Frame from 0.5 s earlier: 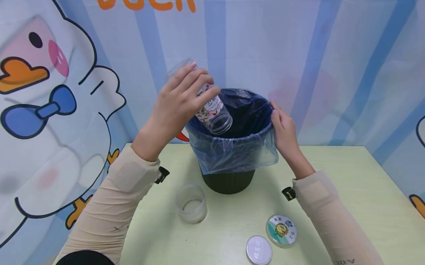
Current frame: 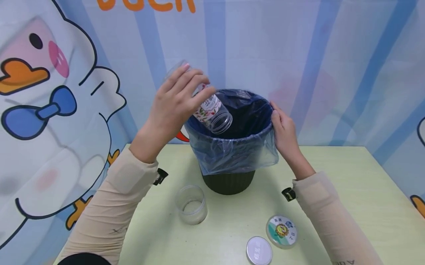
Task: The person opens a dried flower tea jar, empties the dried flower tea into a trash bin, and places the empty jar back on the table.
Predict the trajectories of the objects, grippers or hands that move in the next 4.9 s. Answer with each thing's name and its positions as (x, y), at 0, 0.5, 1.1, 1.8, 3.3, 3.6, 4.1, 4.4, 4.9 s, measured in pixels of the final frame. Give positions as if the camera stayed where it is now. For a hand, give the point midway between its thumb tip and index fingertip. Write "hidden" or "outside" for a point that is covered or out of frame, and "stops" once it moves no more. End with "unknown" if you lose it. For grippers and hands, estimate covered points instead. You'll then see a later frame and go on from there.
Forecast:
clear tea jar with floral label: (201, 99) (200, 101) (199, 104) (189, 97) (178, 106) (177, 111) (180, 126) (188, 135) (196, 148)
left hand: (204, 89) (199, 90) (195, 91) (182, 93) (178, 117) (179, 123) (183, 135) (190, 144) (200, 155)
right hand: (266, 108) (266, 107) (268, 109) (279, 115) (282, 132) (283, 135) (284, 139) (283, 142) (282, 148)

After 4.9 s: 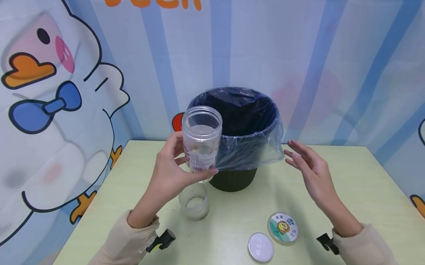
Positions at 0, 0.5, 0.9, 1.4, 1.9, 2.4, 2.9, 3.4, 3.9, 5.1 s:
clear tea jar with floral label: (201, 145) (220, 167) (226, 177) (235, 190) (238, 197) (242, 205) (238, 209) (236, 213) stops
left hand: (205, 152) (220, 171) (226, 180) (235, 191) (238, 198) (241, 205) (239, 208) (237, 211) (237, 213) (234, 215)
right hand: (286, 146) (285, 155) (284, 161) (284, 165) (283, 169) (280, 172) (277, 176) (275, 178) (274, 181) (277, 184)

